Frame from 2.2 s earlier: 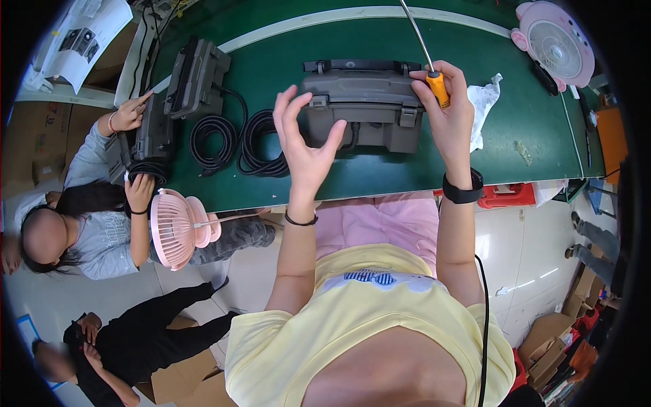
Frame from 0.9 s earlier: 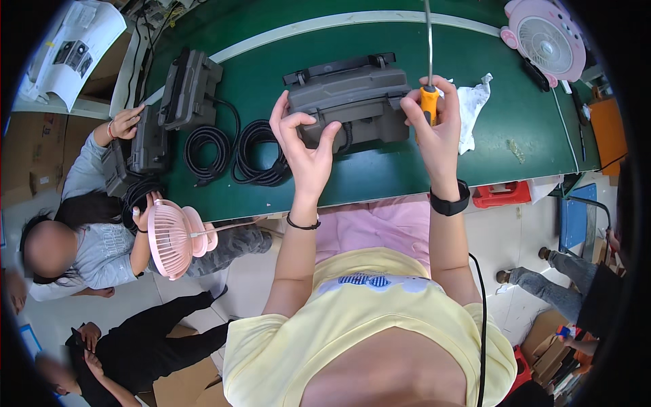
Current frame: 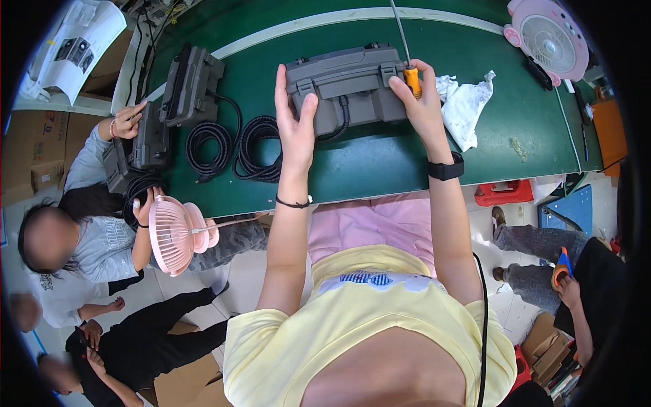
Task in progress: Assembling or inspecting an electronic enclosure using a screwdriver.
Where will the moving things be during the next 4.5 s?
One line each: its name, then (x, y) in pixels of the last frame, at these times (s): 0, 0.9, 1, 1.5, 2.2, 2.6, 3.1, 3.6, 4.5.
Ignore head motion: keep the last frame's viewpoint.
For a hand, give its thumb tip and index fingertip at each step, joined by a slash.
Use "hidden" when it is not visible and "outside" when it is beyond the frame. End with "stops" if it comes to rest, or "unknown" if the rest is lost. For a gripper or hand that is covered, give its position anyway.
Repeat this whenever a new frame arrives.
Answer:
gray plastic enclosure with black handle: (346, 90) (345, 80) (343, 79) (322, 77) stops
orange-handled screwdriver: (409, 61) (414, 92) (413, 102) (389, 133) (379, 130) (375, 136) (378, 138) (367, 146) (364, 152)
left hand: (315, 93)/(284, 66) (349, 80)/(326, 44) (347, 76)/(323, 42) (300, 58)/(286, 49) (287, 60)/(287, 53) (278, 65)/(283, 58) (281, 67)/(286, 58) (279, 69)/(283, 59) (282, 76)/(285, 62)
right hand: (391, 79)/(407, 63) (412, 114)/(415, 102) (414, 126)/(416, 112) (403, 155)/(402, 136) (393, 151)/(391, 135) (385, 156)/(384, 138) (389, 160)/(383, 140) (379, 166)/(376, 145) (371, 173)/(374, 151)

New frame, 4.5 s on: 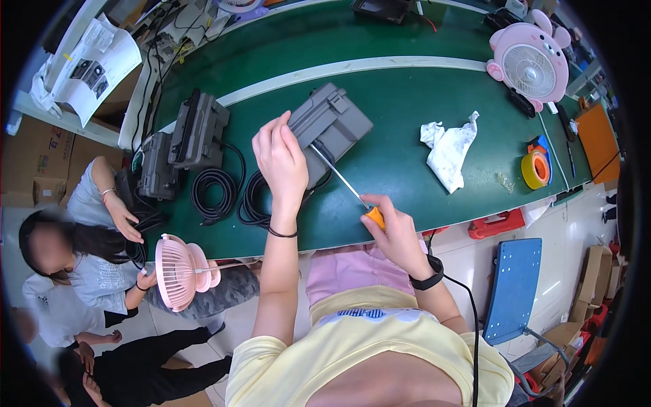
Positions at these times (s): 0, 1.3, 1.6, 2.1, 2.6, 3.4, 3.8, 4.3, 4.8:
gray plastic enclosure with black handle: (320, 129) (323, 128) (327, 130) (329, 129) (341, 144) (364, 154) stops
orange-handled screwdriver: (359, 197) (386, 181) (386, 177) (388, 178) (409, 171) (434, 152) (435, 151) (387, 195) (354, 206)
coiled black cable with plug: (256, 197) (256, 197) (256, 197) (256, 197) (256, 197) (268, 192) (272, 198) (282, 211) (291, 219)
left hand: (284, 126)/(288, 113) (290, 118)/(291, 108) (324, 129)/(298, 108) (332, 132)/(301, 106) (346, 160)/(332, 126) (308, 204)/(296, 192) (305, 221)/(302, 209) (322, 236)/(315, 222) (336, 237)/(326, 226)
right hand: (366, 217)/(368, 196) (388, 207)/(388, 185) (389, 202)/(388, 181) (389, 201)/(388, 180) (399, 188)/(404, 166) (403, 167)/(422, 150) (406, 166)/(423, 151) (359, 221)/(377, 211) (343, 233)/(354, 222)

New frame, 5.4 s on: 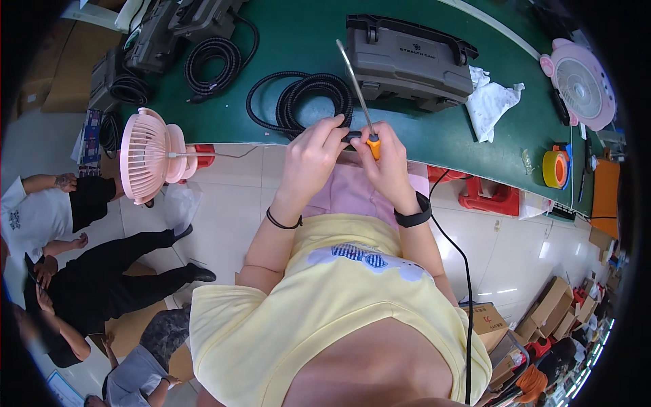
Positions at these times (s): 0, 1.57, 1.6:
orange-handled screwdriver: (368, 120) (341, 129) (341, 128)
coiled black cable with plug: (310, 105) (319, 86) (319, 87)

